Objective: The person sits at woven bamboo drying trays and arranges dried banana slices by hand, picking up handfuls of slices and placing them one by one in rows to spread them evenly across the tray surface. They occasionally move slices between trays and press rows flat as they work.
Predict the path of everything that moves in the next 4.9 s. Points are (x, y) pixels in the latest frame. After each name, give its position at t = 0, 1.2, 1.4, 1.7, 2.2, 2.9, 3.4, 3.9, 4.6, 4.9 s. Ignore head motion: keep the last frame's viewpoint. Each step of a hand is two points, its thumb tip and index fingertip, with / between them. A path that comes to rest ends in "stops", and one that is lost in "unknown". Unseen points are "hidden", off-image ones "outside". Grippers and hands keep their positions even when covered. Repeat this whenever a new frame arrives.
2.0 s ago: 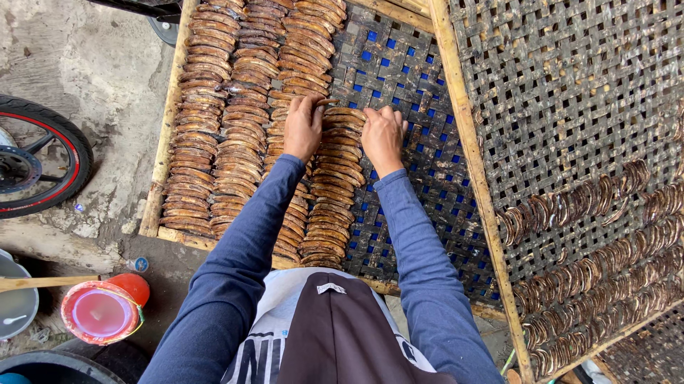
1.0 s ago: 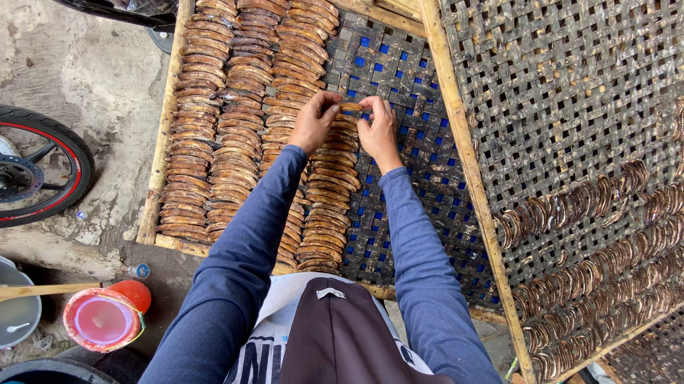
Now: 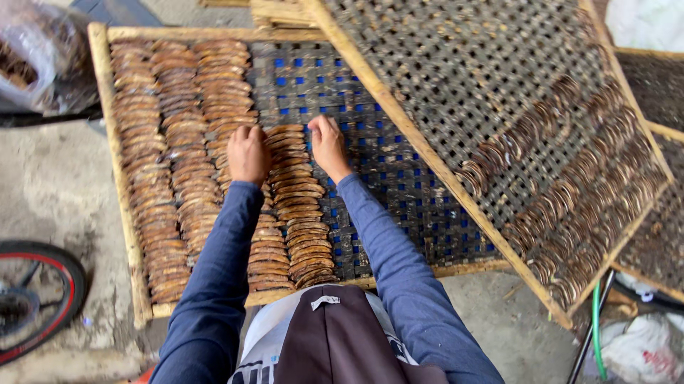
bunch of dried banana slices: (520, 133) (520, 133) (520, 133) (520, 133) (523, 125) (536, 123) (524, 122) (534, 121) (533, 117) (515, 127)
left hand: (262, 138)/(261, 137) (350, 254)/(352, 234) (355, 256)/(356, 230) (346, 260)/(344, 231) (352, 264)/(349, 237) (354, 259)/(351, 233) stops
right hand: (314, 127)/(312, 124) (496, 159)/(511, 151) (525, 126)/(539, 117) (545, 89)/(563, 73) (525, 97)/(534, 95) (555, 104)/(553, 94) (542, 124)/(550, 126) (560, 113)/(562, 106) (542, 97)/(550, 93) (514, 106)/(529, 102)

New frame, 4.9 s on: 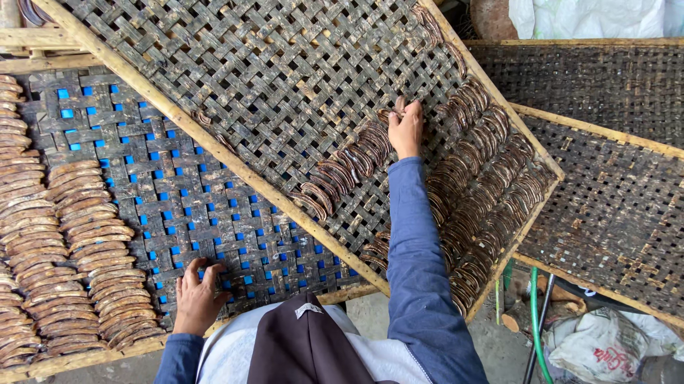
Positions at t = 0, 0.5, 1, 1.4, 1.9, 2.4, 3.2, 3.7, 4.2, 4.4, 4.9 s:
bunch of dried banana slices: (374, 139) (364, 149) (360, 150) (350, 154) (336, 166) (332, 175) (331, 181) (317, 188) (324, 176) (233, 191) (171, 224)
left hand: (228, 295)/(221, 266) (230, 293)/(223, 263) (232, 288)/(225, 258) (317, 195)/(319, 162) (344, 175)/(366, 138) (325, 191)/(340, 158) (315, 200)/(332, 157) (292, 214)/(283, 178) (263, 231)/(270, 215) (208, 214)/(230, 203) (100, 241)/(134, 225)
right hand: (392, 113)/(406, 108) (384, 120)/(398, 115) (379, 122)/(392, 116) (362, 142)/(392, 118) (347, 157)/(366, 146) (324, 178)/(352, 156) (321, 192)/(345, 169) (309, 204)/(324, 185) (291, 192)/(306, 183) (215, 225)/(220, 199) (162, 226)/(158, 207)

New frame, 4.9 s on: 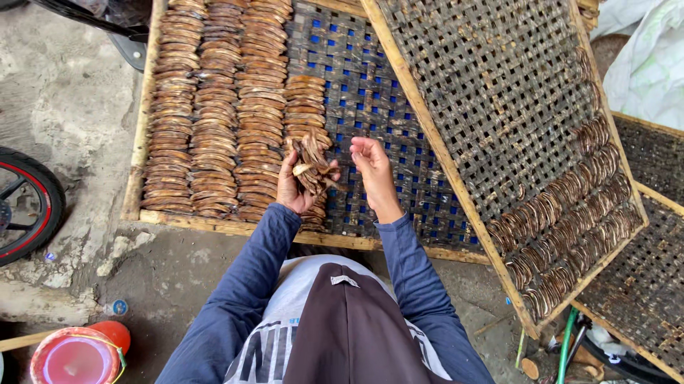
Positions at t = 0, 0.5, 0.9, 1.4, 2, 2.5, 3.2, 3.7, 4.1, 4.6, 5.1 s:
bunch of dried banana slices: (311, 165) (272, 181) (263, 170) (261, 119) (254, 71) (267, 75) (270, 70) (257, 79) (257, 89) (255, 95) (261, 90)
thin tan dried banana slice: hidden (312, 152) (305, 79) (304, 77) (302, 78) (302, 78) (302, 78) (302, 78) (302, 78) (302, 78) hidden
brown dried banana slice: hidden hidden hidden hidden (289, 54) (300, 69) (298, 59) (296, 50) stops
dark dried banana slice: hidden hidden hidden hidden hidden hidden (291, 67) (302, 65) (316, 56) (294, 65) (301, 55)
left hand: (294, 151)/(319, 148) (270, 160)/(292, 162) (267, 163)/(281, 165) (272, 125)/(280, 126) (264, 85)/(264, 83) (275, 82)/(277, 89) (279, 82)/(283, 84) (262, 87)/(267, 93) (248, 88)/(258, 95) (244, 95)/(255, 100) (245, 89)/(269, 97)
right hand: (349, 154)/(350, 139) (329, 144)/(335, 138) (317, 75)/(324, 68) (320, 73)/(321, 68) (303, 65)/(301, 61) (319, 83)/(316, 81) (298, 81)/(296, 68) (314, 74)/(309, 70) (330, 64)/(325, 66) (305, 67)/(300, 68) (275, 102)/(271, 94)

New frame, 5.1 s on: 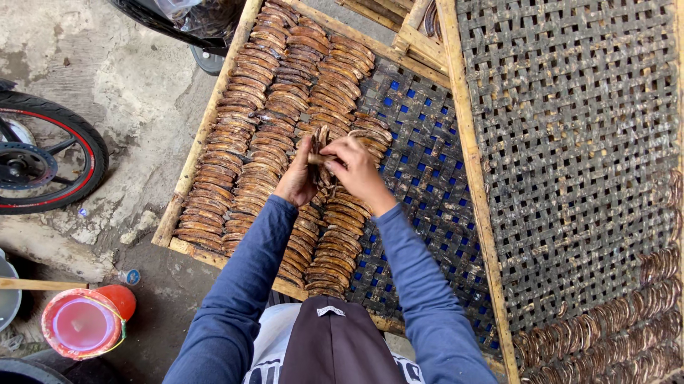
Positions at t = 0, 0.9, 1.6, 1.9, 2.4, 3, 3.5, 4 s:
pale yellow dried banana slice: (320, 159) (373, 158) (380, 117) stops
slender dried banana slice: hidden hidden hidden hidden hidden (295, 148) (327, 129) (371, 114)
left hand: (304, 136)/(326, 145) (321, 154)/(306, 124) (357, 110)/(356, 106) (358, 109)/(354, 107) (313, 101)/(313, 96) (290, 162)/(282, 152) (323, 133)/(315, 116) (356, 116)/(354, 108)
right hand: (331, 160)/(329, 152) (380, 155)/(375, 145) (381, 126)/(384, 121) (384, 118)/(383, 116) (403, 129)/(400, 125) (299, 156)/(302, 136) (339, 140)/(337, 134) (382, 120)/(382, 116)

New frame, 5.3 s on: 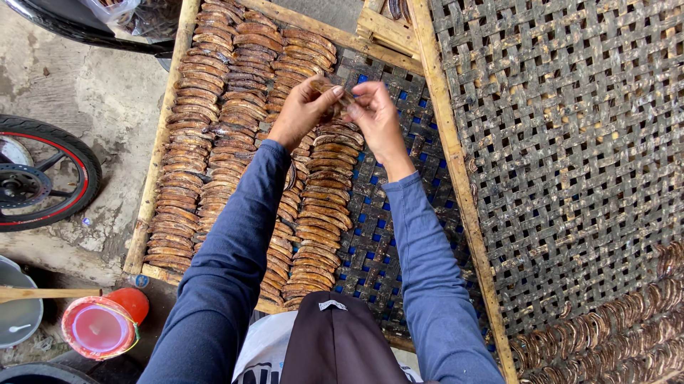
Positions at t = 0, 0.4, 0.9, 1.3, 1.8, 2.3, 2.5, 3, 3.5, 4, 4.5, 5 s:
reddish-brown dried banana slice: hidden hidden hidden hidden hidden hidden hidden (271, 154) (286, 149) (337, 89) (349, 92) (339, 83)
left hand: (337, 92)/(334, 98) (329, 105)/(322, 97) (329, 107)/(316, 90) (327, 84)/(333, 76) (331, 92)/(327, 89) (310, 88)/(310, 85) (258, 105)/(258, 102) (275, 157)/(273, 141) (287, 156)/(281, 150) (319, 92)/(318, 89) (330, 89)/(331, 82) (335, 92)/(335, 64)
right hand: (348, 107)/(353, 93) (351, 105)/(352, 102) (364, 109)/(363, 106) (345, 100)/(349, 90) (366, 102)/(366, 98) (382, 112)/(383, 112) (326, 144)/(323, 133) (290, 161)/(292, 149) (300, 138)/(298, 134) (359, 94)/(360, 89) (372, 101)/(374, 98) (350, 84)/(350, 77)

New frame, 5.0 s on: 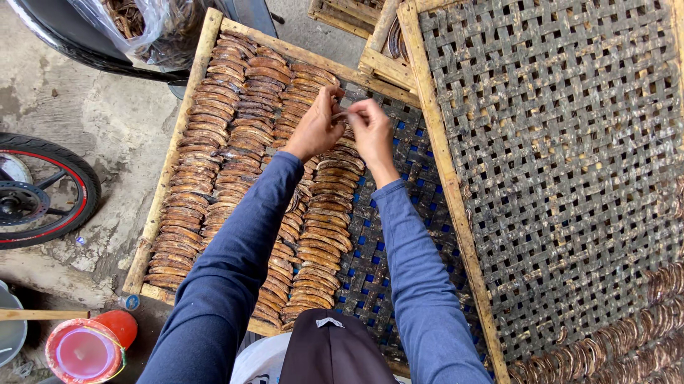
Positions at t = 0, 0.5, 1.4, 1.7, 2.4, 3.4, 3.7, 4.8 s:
brown dried banana slice: hidden hidden (262, 179) (283, 177) (355, 104) stops
brown dried banana slice: hidden hidden hidden hidden hidden (263, 183) (277, 174) (354, 102)
left hand: (337, 121)/(338, 97) (335, 109)/(336, 107) (256, 162)/(257, 157) (281, 178)/(286, 171) (343, 101)/(342, 97) (259, 196)/(254, 189) (268, 179)/(263, 172) (290, 120)/(289, 115)
right hand: (352, 114)/(352, 109) (376, 122)/(375, 120) (278, 186)/(278, 178) (295, 177)/(297, 170) (371, 110)/(373, 107) (282, 186)/(274, 182) (288, 185)/(289, 173) (378, 131)/(376, 129)

